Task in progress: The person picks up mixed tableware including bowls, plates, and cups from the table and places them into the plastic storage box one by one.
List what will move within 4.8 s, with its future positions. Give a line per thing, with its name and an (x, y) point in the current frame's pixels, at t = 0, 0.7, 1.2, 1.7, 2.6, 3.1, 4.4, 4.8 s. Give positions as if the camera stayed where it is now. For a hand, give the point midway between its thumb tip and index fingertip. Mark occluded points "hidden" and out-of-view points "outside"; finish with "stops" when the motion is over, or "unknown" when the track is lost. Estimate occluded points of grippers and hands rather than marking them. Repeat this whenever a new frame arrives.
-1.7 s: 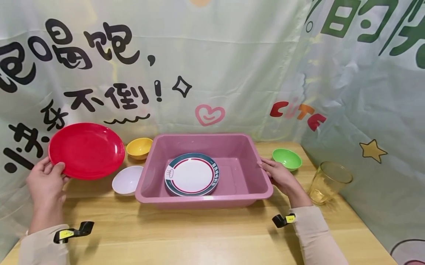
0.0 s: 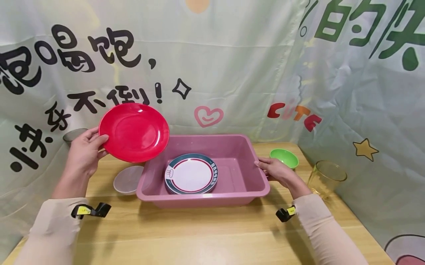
red plate: (134, 132) (149, 133) (162, 136) (171, 138) (187, 143) (191, 143) (192, 153) (191, 156)
left hand: (109, 128) (124, 126) (139, 128) (150, 129) (167, 131) (172, 131) (176, 137) (176, 142)
right hand: (259, 161) (258, 158) (252, 143) (239, 139) (223, 138) (219, 136) (216, 142) (216, 146)

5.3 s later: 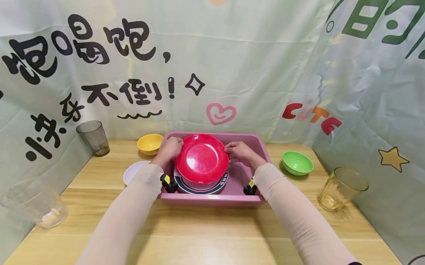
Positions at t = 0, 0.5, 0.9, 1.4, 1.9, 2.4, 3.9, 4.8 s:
red plate: (202, 159) (202, 163) (201, 166) (202, 169) (201, 170) (201, 171) stops
left hand: (186, 143) (185, 151) (186, 150) (182, 155) (182, 156) (182, 157) (182, 156) (187, 148)
right hand: (227, 151) (227, 154) (227, 157) (227, 160) (227, 162) (227, 162) (227, 161) (238, 150)

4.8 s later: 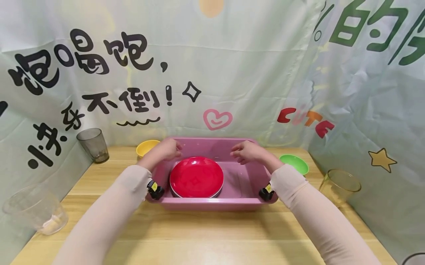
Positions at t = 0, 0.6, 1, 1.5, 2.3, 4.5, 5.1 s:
clear colorless plastic cup: (37, 211) (37, 211) (37, 211) (37, 211) (37, 211) (47, 208) (52, 204)
left hand: (184, 153) (177, 152) (168, 150) (140, 151) (103, 167) (42, 192) (43, 194)
right hand: (234, 154) (246, 155) (252, 156) (262, 159) (269, 165) stops

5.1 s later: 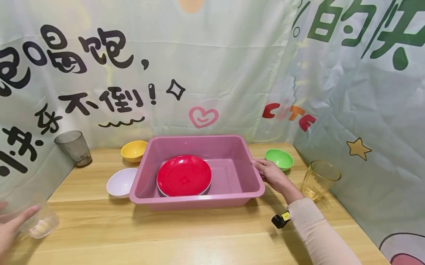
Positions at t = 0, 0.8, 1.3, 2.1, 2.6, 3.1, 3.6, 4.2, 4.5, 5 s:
clear colorless plastic cup: (27, 213) (54, 190) (69, 174) (103, 154) (128, 144) (144, 139) (160, 137) (171, 134) (178, 134) (188, 133)
left hand: (16, 202) (49, 180) (66, 164) (100, 142) (127, 132) (144, 126) (160, 125) (173, 121) (181, 121) (190, 120)
right hand: (255, 162) (255, 163) (254, 163) (254, 163) (254, 163) (254, 164) (254, 163) (254, 161) (255, 156) (251, 142)

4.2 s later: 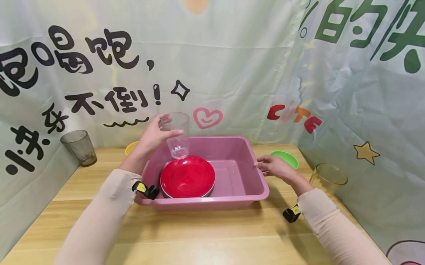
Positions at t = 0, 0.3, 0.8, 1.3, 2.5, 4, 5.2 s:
clear colorless plastic cup: (176, 135) (183, 135) (192, 134) (200, 134) (216, 143) (221, 151) (222, 152)
left hand: (178, 122) (185, 122) (194, 121) (202, 120) (220, 131) (224, 140) (226, 144)
right hand: (259, 163) (259, 158) (256, 144) (239, 136) (230, 130) (231, 139) (229, 143)

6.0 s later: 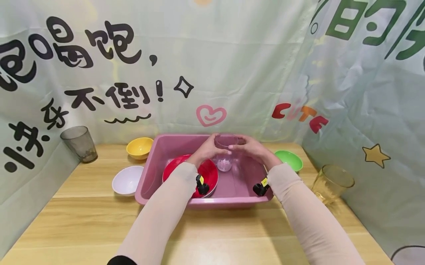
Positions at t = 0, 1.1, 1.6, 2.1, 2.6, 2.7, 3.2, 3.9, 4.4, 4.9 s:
left hand: (229, 144) (211, 138) (186, 132) (158, 130) (137, 132) (132, 133) (111, 133) (83, 138) (76, 139) (82, 143)
right hand: (233, 143) (247, 143) (255, 146) (256, 151) (259, 157) (260, 158) stops

